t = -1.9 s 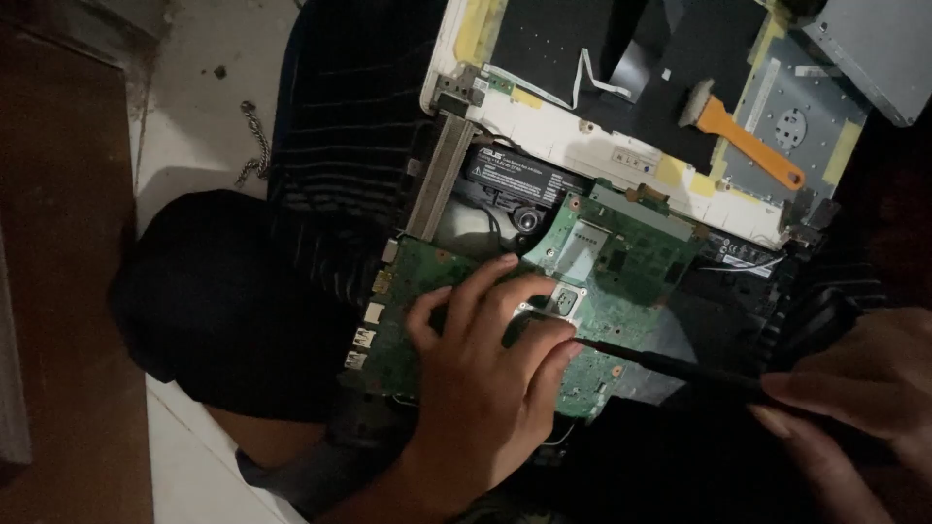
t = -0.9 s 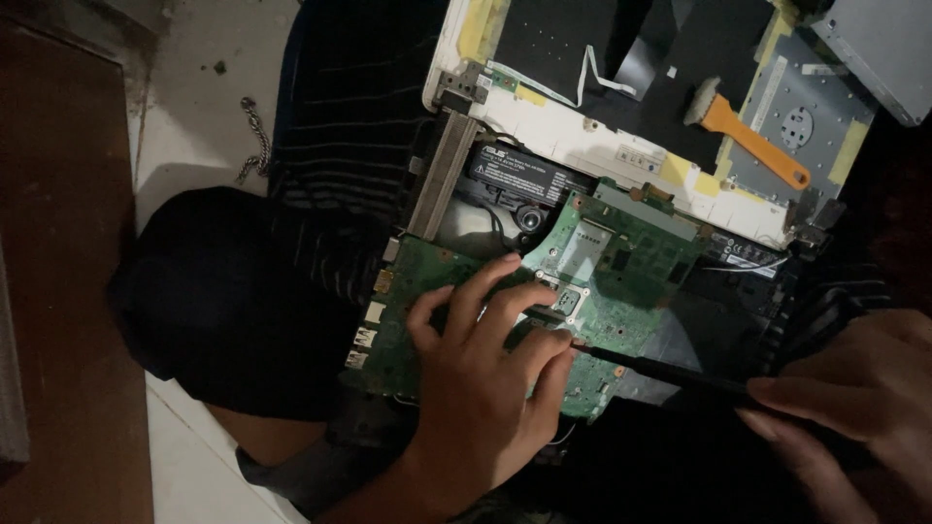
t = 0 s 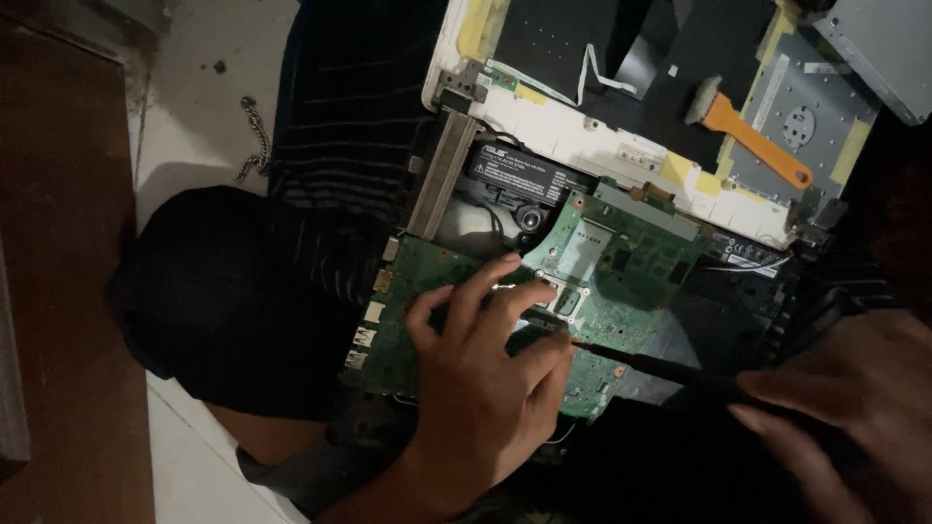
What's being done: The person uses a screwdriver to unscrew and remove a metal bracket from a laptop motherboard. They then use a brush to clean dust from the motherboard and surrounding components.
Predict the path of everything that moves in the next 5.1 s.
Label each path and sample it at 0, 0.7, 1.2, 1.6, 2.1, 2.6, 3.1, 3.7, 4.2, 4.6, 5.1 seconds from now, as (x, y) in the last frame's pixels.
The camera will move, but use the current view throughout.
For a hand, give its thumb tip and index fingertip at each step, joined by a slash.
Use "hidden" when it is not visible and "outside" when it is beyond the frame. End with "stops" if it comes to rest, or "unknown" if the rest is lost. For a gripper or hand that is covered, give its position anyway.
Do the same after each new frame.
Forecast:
black precision screwdriver: (717, 386) (715, 375) (716, 373) (732, 363) (737, 349) (727, 346) (727, 345) (725, 345) (723, 347) (737, 367) (727, 381)
left hand: (569, 343)/(570, 359) (568, 345)/(574, 348) (566, 346)/(572, 348) (577, 344)/(573, 317) (583, 353)/(584, 306) (585, 356)/(587, 307) (583, 353)/(585, 307) (582, 354)/(586, 306) (582, 355)/(581, 307) (573, 345)/(578, 305) (567, 346)/(576, 343)
right hand: (741, 418)/(742, 383) (730, 403)/(751, 368) (732, 401)/(753, 359) (776, 386)/(779, 355) (757, 380)/(764, 356) (720, 369)/(733, 366) (720, 366)/(754, 397) (720, 372)/(733, 360) (716, 376)/(726, 368) (753, 398)/(759, 372) (752, 411)/(752, 379)

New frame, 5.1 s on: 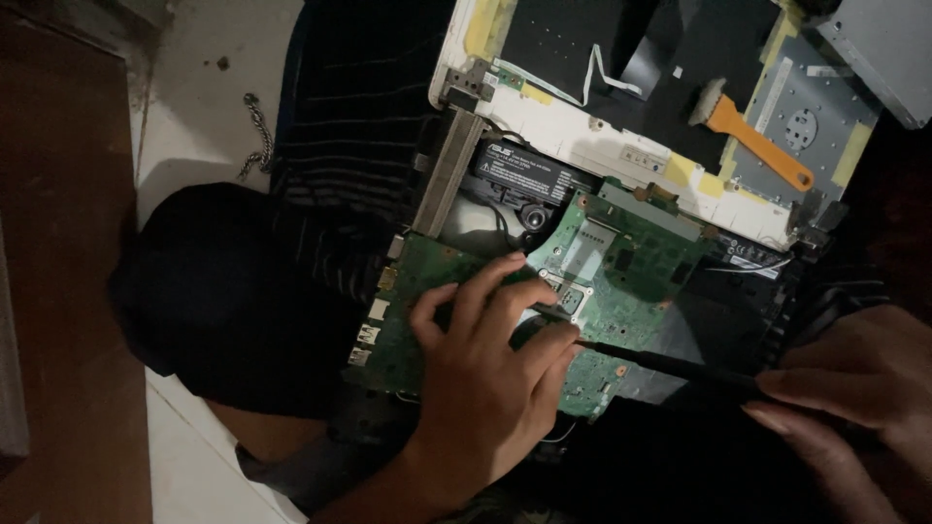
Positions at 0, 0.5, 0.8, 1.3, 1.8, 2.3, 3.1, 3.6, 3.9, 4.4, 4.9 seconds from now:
black precision screwdriver: (731, 380) (734, 379) (733, 381) (731, 386) (720, 388) (698, 409) (711, 411) (727, 383) (725, 367) (713, 362) (712, 361)
left hand: (572, 345)/(581, 341) (581, 345)/(579, 337) (577, 342)/(573, 348) (570, 341)/(571, 350) (571, 340)/(570, 350) (564, 336)/(565, 360) (564, 348)/(565, 368) (575, 339)/(592, 309) (579, 344)/(585, 301) (582, 345)/(587, 306) (586, 345)/(593, 303)
right hand: (756, 410)/(757, 378) (761, 414)/(774, 378) (761, 414)/(771, 376) (757, 419)/(768, 383) (732, 421)/(741, 404) (704, 442)/(714, 401) (707, 451)/(715, 413) (729, 411)/(742, 404) (727, 393)/(748, 367) (708, 382)/(730, 368) (706, 386)/(725, 367)

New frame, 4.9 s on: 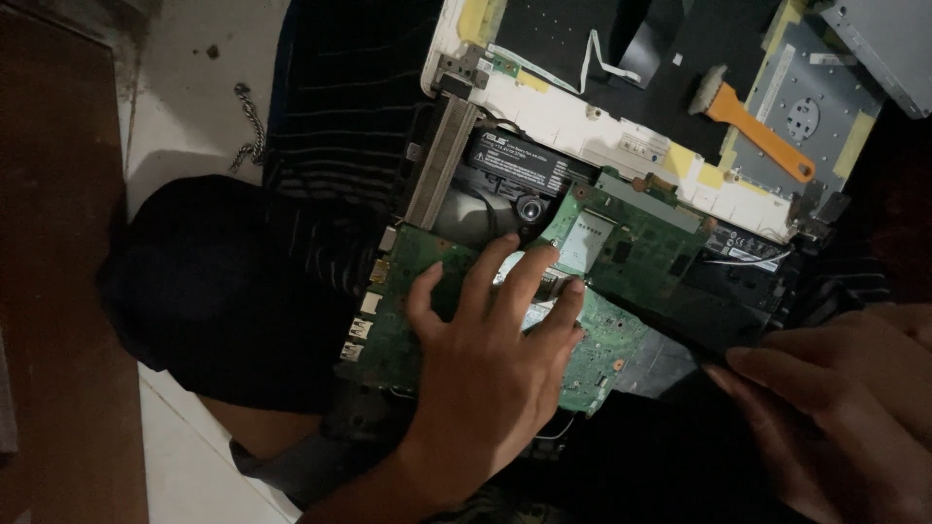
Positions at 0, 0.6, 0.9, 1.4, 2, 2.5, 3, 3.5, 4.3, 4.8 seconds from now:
black precision screwdriver: (709, 354) (706, 352) (705, 352) (706, 354) (704, 353) (701, 355) (699, 352) (723, 336) (776, 371) (782, 380)
left hand: (582, 339)/(589, 296) (581, 339)/(582, 296) (583, 339)/(586, 297) (582, 339)/(586, 296) (579, 339)/(581, 298) (577, 338)/(583, 299) (575, 338)/(582, 297) (576, 332)/(577, 302) (592, 342)/(585, 354) (593, 354)/(596, 360)
right hand: (703, 379)/(722, 359) (705, 376)/(726, 353) (699, 377)/(720, 355) (700, 377)/(717, 357) (702, 377)/(723, 364) (684, 364)/(724, 355) (677, 354)/(729, 353) (707, 355)/(734, 326) (803, 393)/(814, 359) (815, 402)/(835, 373)

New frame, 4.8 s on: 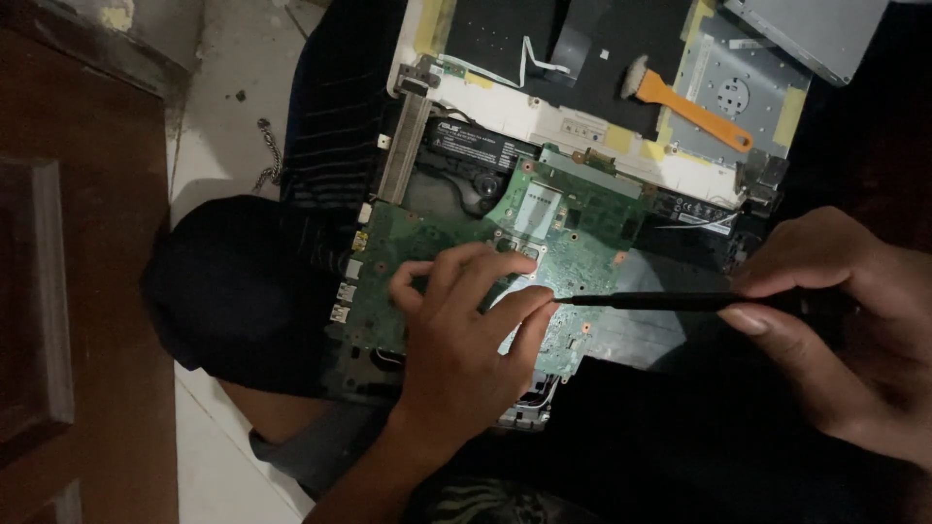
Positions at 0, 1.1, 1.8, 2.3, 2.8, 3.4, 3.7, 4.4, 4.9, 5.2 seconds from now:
black precision screwdriver: (705, 301) (725, 292) (692, 312) (689, 321) (699, 340) (666, 369) (659, 371) (631, 343) (556, 362) (529, 358)
left hand: (549, 302)/(549, 306) (545, 314)/(541, 316) (541, 316)/(535, 322) (540, 312)/(537, 314) (521, 325)/(522, 323) (513, 362)/(510, 356) (471, 338)/(460, 351) (364, 298)/(346, 310) (164, 244)/(173, 243) (188, 230)/(198, 231)
right hand: (735, 318)/(744, 287) (749, 301)/(769, 281) (679, 344)/(683, 311) (681, 363)/(685, 315) (688, 367)/(683, 334) (670, 407)/(653, 381) (669, 400)/(651, 378) (662, 364)/(648, 337) (591, 384)/(568, 369) (565, 378)/(541, 351)

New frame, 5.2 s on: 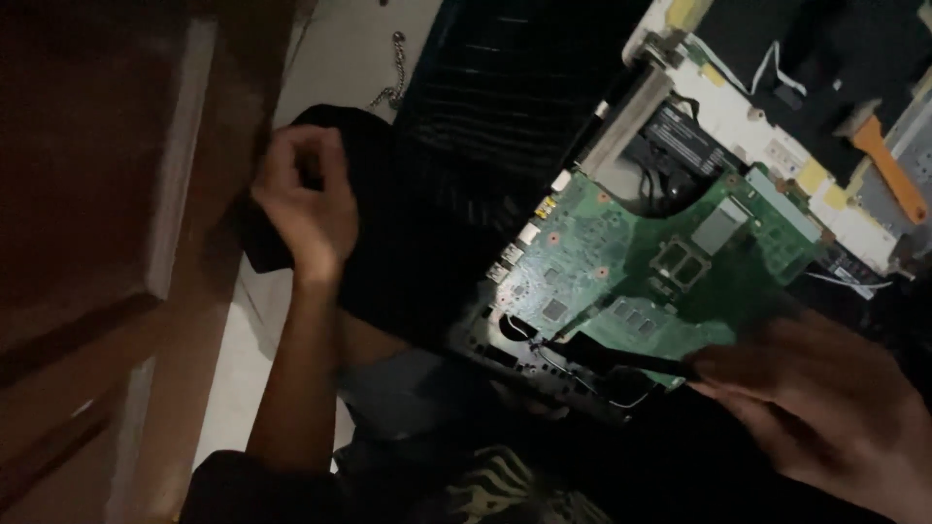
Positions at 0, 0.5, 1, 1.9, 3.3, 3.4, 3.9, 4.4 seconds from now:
black precision screwdriver: (670, 367) (640, 331) (699, 293) (782, 320) (708, 264) (705, 277) (706, 287) (707, 289)
left hand: (325, 135)/(330, 138) (342, 114)/(343, 121) (338, 108)/(338, 115) (344, 115)/(348, 129) stops
right hand: (708, 397)/(688, 364) (674, 363)/(671, 334) (736, 344)/(736, 307) (806, 364)/(806, 326) (733, 302)/(739, 280) (734, 325)/(728, 288) (710, 328)/(732, 292) (715, 329)/(737, 298)

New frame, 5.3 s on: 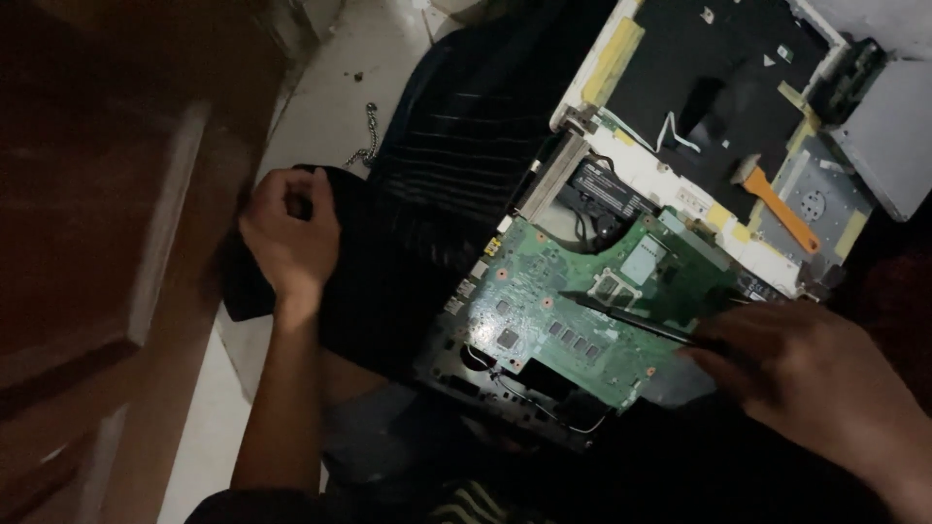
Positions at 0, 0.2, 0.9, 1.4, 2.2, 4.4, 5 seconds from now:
black precision screwdriver: (667, 333) (680, 340) (689, 354) (712, 341) (855, 304) (817, 315) (846, 313)
left hand: (316, 172)/(319, 183) (316, 171)/(318, 184) (315, 168)/(318, 182) (313, 171)/(318, 181) (309, 177)/(315, 189) (274, 173)/(271, 191) (265, 168)/(262, 196)
right hand: (691, 366)/(696, 339) (707, 374)/(708, 347) (714, 388)/(708, 368) (744, 364)/(734, 343) (859, 330)/(882, 302) (877, 334)/(865, 322) (852, 332)/(879, 305)

